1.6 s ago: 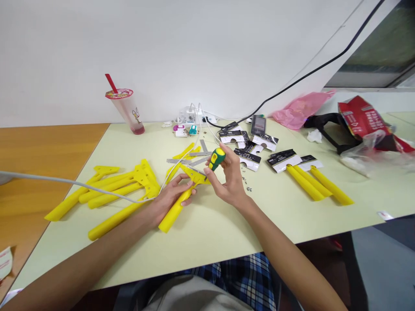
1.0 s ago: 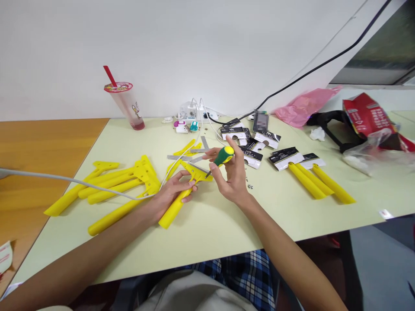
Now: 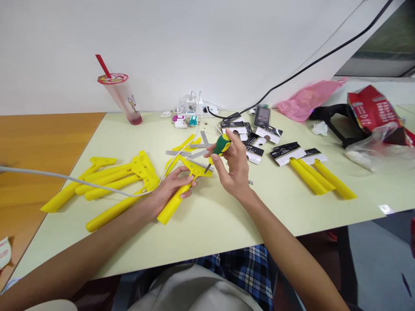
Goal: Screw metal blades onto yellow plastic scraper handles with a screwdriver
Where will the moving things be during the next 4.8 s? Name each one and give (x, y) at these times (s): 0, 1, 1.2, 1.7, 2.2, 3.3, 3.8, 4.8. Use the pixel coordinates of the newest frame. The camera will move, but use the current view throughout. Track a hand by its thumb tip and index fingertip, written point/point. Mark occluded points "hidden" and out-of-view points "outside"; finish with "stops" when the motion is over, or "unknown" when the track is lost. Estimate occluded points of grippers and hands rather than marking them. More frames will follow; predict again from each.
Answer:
right hand: (215, 160)/(226, 129) (215, 160)/(225, 128) (214, 159)/(226, 130) (218, 159)/(228, 125) (209, 163)/(223, 131) (206, 160)/(219, 150) (213, 160)/(213, 150) (203, 162)/(211, 159)

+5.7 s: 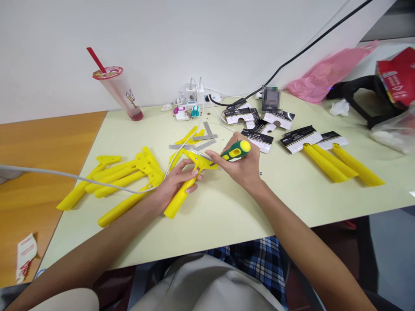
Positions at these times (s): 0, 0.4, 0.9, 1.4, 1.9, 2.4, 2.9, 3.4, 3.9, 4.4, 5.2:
green and yellow screwdriver: (233, 152) (238, 151) (241, 151) (241, 149) (243, 148) (244, 164) (237, 148) (236, 150) (232, 150) (242, 151) (285, 129)
yellow scraper with blade: (186, 186) (186, 185) (189, 188) (195, 188) (194, 183) (190, 183) (199, 188) (197, 191) (193, 184) (200, 181) (195, 180)
black and white cardboard sleeve: (259, 141) (259, 141) (259, 141) (259, 141) (259, 141) (259, 141) (259, 141) (259, 141) (259, 141) (259, 141) (262, 128)
left hand: (200, 171)/(197, 162) (200, 171)/(197, 161) (204, 174)/(195, 165) (207, 176)/(193, 169) (205, 171)/(192, 164) (202, 169)/(189, 162) (212, 182)/(207, 166) (208, 184)/(205, 175) (201, 174)/(199, 166) (207, 177)/(209, 169) (200, 173)/(203, 167)
right hand: (205, 155)/(229, 157) (207, 149)/(234, 154) (215, 141)/(239, 156) (217, 137)/(239, 154) (230, 134)/(234, 148) (223, 157)/(227, 161) (216, 155)/(222, 159) (216, 165)/(225, 167) (211, 156)/(217, 163) (219, 158)/(221, 161) (265, 134)/(279, 135)

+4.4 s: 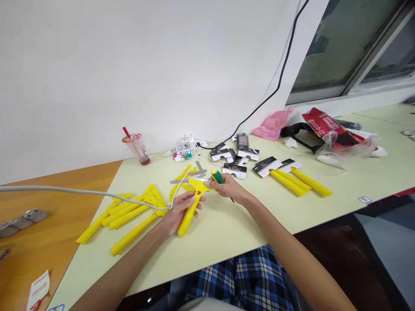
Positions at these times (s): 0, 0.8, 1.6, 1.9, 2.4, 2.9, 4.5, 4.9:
green and yellow screwdriver: (219, 178) (248, 161) (272, 203) (278, 200) (282, 208) (288, 209) (297, 209) (274, 209)
yellow scraper with blade: (193, 203) (190, 203) (234, 149) (228, 162) (224, 161) (231, 170) (237, 220) (244, 197)
black and white cardboard sleeve: (235, 171) (234, 162) (239, 203) (243, 200) (239, 205) (237, 207) (246, 198) (232, 181)
left hand: (197, 198)/(200, 194) (193, 196)/(196, 193) (238, 145)/(233, 139) (233, 165)/(228, 151) (232, 166)/(227, 151) (241, 174)/(227, 143) (241, 203)/(244, 201) (239, 172)/(237, 170)
right hand: (204, 184)/(208, 187) (236, 166)/(247, 166) (255, 202)/(265, 204) (257, 200)/(269, 203) (260, 210)/(265, 206) (267, 207)/(265, 204) (272, 198)/(277, 195) (247, 212)/(249, 195)

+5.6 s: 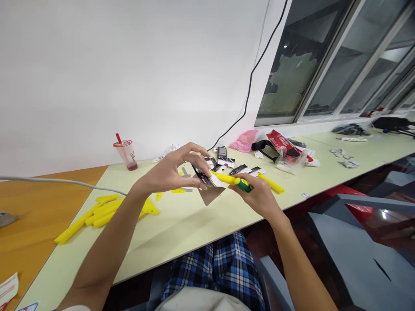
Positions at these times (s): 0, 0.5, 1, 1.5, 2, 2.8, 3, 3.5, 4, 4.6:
green and yellow screwdriver: (244, 185) (245, 185) (232, 191) (237, 199) (244, 185) (239, 193) (235, 200) (237, 191) (241, 192) (253, 191)
yellow scraper with blade: (222, 177) (222, 178) (212, 179) (216, 187) (225, 177) (222, 183) (218, 185) (224, 177) (228, 180) (243, 183)
black and white cardboard sleeve: (207, 181) (207, 180) (202, 166) (202, 173) (213, 162) (208, 178) (202, 178) (210, 169) (216, 170) (235, 173)
left hand: (206, 187)/(209, 170) (207, 195)/(214, 173) (204, 187)/(207, 145) (203, 173)/(207, 171) (195, 177)/(213, 160) (203, 172)/(208, 172) (202, 172)/(209, 173) (206, 154)/(221, 155) (220, 171)/(221, 163) (242, 167)/(239, 165)
right hand: (230, 184)/(231, 179) (232, 185)/(233, 180) (216, 196)/(222, 201) (220, 205)/(225, 204) (225, 191)/(233, 183) (224, 195)/(229, 188) (222, 202)/(227, 199) (227, 188)/(232, 185) (235, 196)/(239, 192) (249, 194)/(254, 196)

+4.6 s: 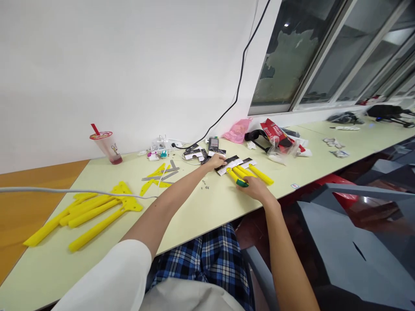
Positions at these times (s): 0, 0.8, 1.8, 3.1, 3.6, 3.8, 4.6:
green and yellow screwdriver: (242, 183) (254, 178) (235, 178) (170, 166) (168, 163) (165, 172) (168, 176)
yellow scraper handle: (104, 225) (121, 209) (177, 182) (149, 189) (150, 193) (152, 197) (141, 195)
gray metal blade: (169, 175) (169, 175) hidden (166, 176) (163, 174) (158, 180) (153, 178)
left hand: (231, 158)/(229, 156) (123, 218)/(120, 215) (174, 196)/(172, 180) (148, 178)/(147, 177) (153, 183)/(156, 177) (157, 181)/(159, 178) (138, 171)/(138, 173)
right hand: (238, 186)/(242, 187) (240, 167)/(231, 175) (218, 180)/(221, 170) (171, 171)/(170, 173) (160, 163)/(163, 169) (153, 175)/(158, 179) (160, 180)/(160, 176)

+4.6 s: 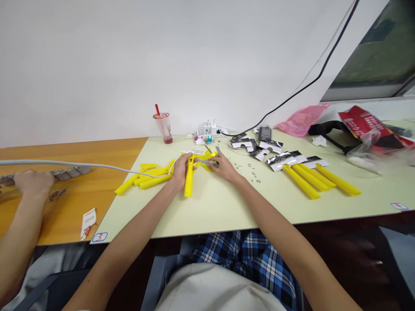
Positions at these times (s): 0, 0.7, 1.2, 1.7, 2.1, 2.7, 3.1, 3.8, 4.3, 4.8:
green and yellow screwdriver: (215, 161) (221, 152) (225, 157) (217, 165) (216, 165) (217, 167) (218, 169) stops
yellow scraper handle: (190, 174) (193, 176) (197, 182) (198, 182) (198, 182) (198, 183) (199, 183) stops
gray metal blade: (204, 160) (193, 155) (206, 163) (205, 164) (203, 162) (204, 164) hidden hidden hidden hidden
yellow plastic clamp plate: (207, 168) (210, 155) (221, 150) (210, 157) (207, 158) (208, 161) (208, 161) (209, 165) stops
left hand: (193, 151)/(191, 153) (197, 155)/(194, 156) (207, 163)/(206, 163) (207, 162)/(208, 161) (207, 162)/(206, 162) (207, 163)/(208, 163) (207, 164)/(208, 163) (207, 161)/(209, 161) (207, 160)/(209, 163) (211, 163)/(211, 163)
right hand: (208, 163)/(207, 160) (215, 149)/(215, 155) (217, 148)/(220, 150) (208, 156)/(214, 165) (208, 157)/(213, 165) (207, 159)/(209, 164) (207, 162)/(208, 164) (207, 162)/(207, 162) (208, 162)/(211, 163) (209, 163)/(211, 164)

